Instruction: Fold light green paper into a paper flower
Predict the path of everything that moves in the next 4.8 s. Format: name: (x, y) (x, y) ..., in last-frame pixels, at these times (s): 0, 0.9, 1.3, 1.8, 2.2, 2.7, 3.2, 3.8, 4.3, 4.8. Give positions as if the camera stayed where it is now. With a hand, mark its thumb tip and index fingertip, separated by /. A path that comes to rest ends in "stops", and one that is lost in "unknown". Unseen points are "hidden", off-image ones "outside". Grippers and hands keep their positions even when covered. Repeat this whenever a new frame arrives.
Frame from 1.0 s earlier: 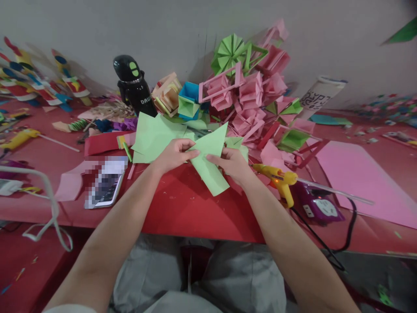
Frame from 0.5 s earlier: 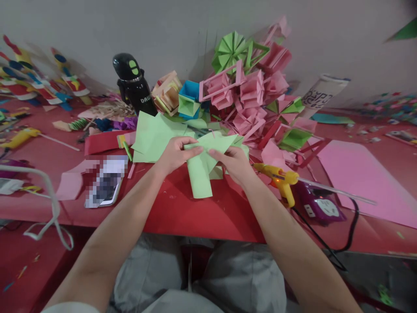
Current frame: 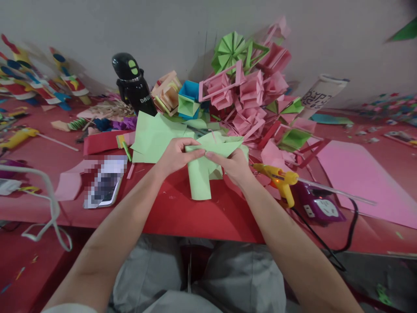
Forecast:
light green paper sheet: (204, 163) (209, 160) (211, 157) (211, 156) (210, 155) (210, 154) (214, 151) (219, 146) (228, 139) (229, 137)
left hand: (207, 153)/(202, 153) (206, 150)/(201, 153) (203, 148)/(200, 146) (202, 148)/(200, 146) (203, 140)/(199, 148) (205, 140)/(194, 155) (210, 144)/(194, 159) (213, 147)/(193, 161) (217, 153)/(203, 162) (213, 154)/(204, 161)
right hand: (208, 154)/(208, 147) (212, 152)/(218, 156) (216, 150)/(219, 155) (216, 150)/(219, 153) (217, 148)/(219, 151) (220, 143)/(221, 146) (225, 140)/(225, 142) (231, 137)/(231, 139) (241, 132)/(241, 135) (243, 131)/(242, 132)

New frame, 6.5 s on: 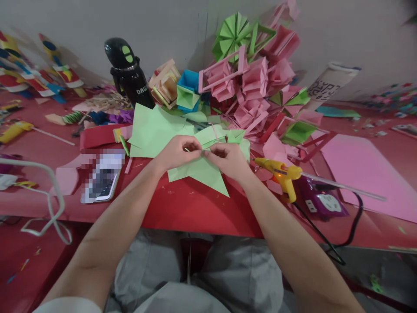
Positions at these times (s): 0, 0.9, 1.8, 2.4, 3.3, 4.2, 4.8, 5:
light green paper sheet: (203, 169) (208, 159) (209, 146) (205, 168) (186, 147) (195, 147) (194, 173) (193, 175)
left hand: (203, 153)/(202, 155) (197, 149)/(196, 150) (177, 114)/(188, 129) (198, 139)/(195, 144) (173, 121)/(169, 125) (185, 129)/(186, 125) (200, 152)/(199, 154) (199, 152)/(199, 154)
right hand: (204, 152)/(210, 160) (215, 146)/(214, 151) (230, 130)/(229, 134) (208, 151)/(207, 153) (216, 148)/(216, 151) (208, 148)/(215, 154) (211, 149)/(210, 154) (211, 148)/(209, 153)

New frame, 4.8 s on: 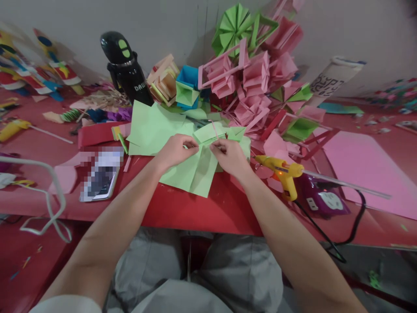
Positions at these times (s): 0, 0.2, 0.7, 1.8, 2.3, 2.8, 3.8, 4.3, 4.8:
left hand: (200, 149)/(199, 152) (199, 150)/(199, 151) (198, 154)/(203, 154) (196, 156)/(201, 154) (197, 151)/(198, 148) (200, 153)/(200, 152) (198, 155)/(196, 156) (200, 161)/(198, 151) (200, 160)/(193, 149)
right hand: (211, 147)/(210, 152) (211, 146)/(209, 151) (214, 152)/(213, 150) (215, 154)/(213, 151) (213, 153)/(215, 143) (214, 155)/(217, 143) (213, 156)/(216, 141) (209, 166)/(218, 140) (224, 155)/(222, 138)

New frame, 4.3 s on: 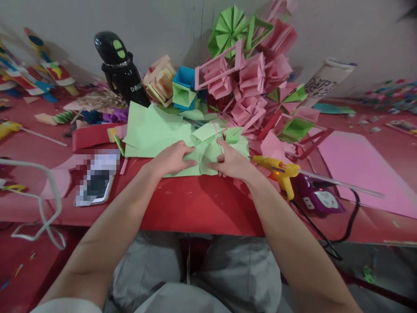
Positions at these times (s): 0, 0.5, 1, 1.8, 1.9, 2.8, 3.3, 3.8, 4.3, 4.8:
light green paper sheet: (191, 165) (189, 165) (182, 165) (201, 138) (203, 138) (199, 136) (208, 159) (198, 149) (201, 159) (200, 161)
small folded light green paper piece: (210, 160) (213, 158) (209, 162) (221, 167) stops
left hand: (198, 162)/(196, 152) (198, 161)/(191, 150) (186, 164)/(179, 152) (204, 160)/(195, 125) (204, 161)/(197, 126) (192, 143)/(190, 135) (179, 151)/(194, 154) (202, 148)/(196, 129) (207, 146)/(202, 142) (208, 144)/(204, 140)
right hand: (207, 167)/(215, 141) (222, 156)/(220, 139) (213, 159)/(212, 155) (211, 138)/(215, 149) (211, 137)/(216, 149) (211, 140)/(216, 147) (224, 139)/(220, 144) (228, 122)/(215, 131) (204, 144)/(214, 154) (209, 139)/(220, 153)

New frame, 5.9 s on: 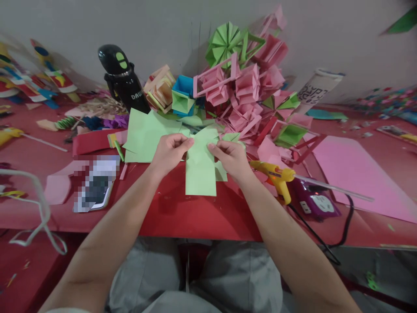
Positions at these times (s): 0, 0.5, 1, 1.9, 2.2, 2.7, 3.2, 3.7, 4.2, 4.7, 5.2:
light green paper sheet: (201, 166) (200, 166) (206, 157) (211, 149) (214, 145) (215, 143) (197, 151) (198, 169) (189, 154) (190, 162) (196, 152)
left hand: (197, 139)/(191, 149) (196, 138)/(191, 146) (203, 147)/(195, 156) (207, 155)/(197, 158) (204, 152)/(195, 161) (200, 153)/(191, 162) (185, 144)/(183, 147) (191, 156)/(190, 159) (176, 145)/(175, 149) (187, 151)/(188, 153) (172, 149)/(170, 150)
right hand: (207, 143)/(217, 159) (206, 144)/(217, 160) (217, 135)/(225, 153) (226, 132)/(231, 149) (230, 129)/(233, 146) (232, 129)/(233, 143) (218, 145)/(217, 139) (207, 160)/(206, 164) (209, 147)/(209, 147) (206, 152)/(203, 157) (219, 144)/(215, 149)

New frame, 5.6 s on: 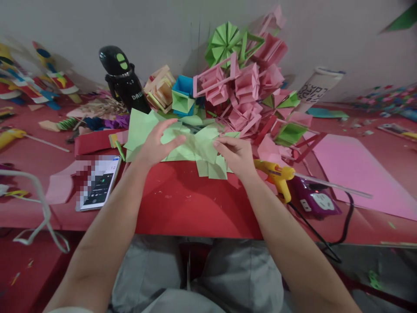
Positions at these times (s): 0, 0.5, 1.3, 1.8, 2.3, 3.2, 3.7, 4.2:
light green paper sheet: (199, 148) (195, 150) (202, 160) (201, 160) (200, 154) (202, 155) (202, 155) (199, 161)
left hand: (184, 136)/(181, 122) (184, 141)/(182, 145) (203, 153)/(198, 154) (193, 137)/(201, 142) (200, 150)/(197, 139) (202, 148)/(197, 144) (203, 148)/(197, 144) (204, 150)/(197, 152)
right hand: (215, 143)/(212, 147) (222, 134)/(219, 145) (206, 148)/(207, 150) (218, 152)/(200, 145) (212, 140)/(208, 140) (206, 146)/(210, 142) (206, 147)/(209, 144) (201, 151)/(203, 148)

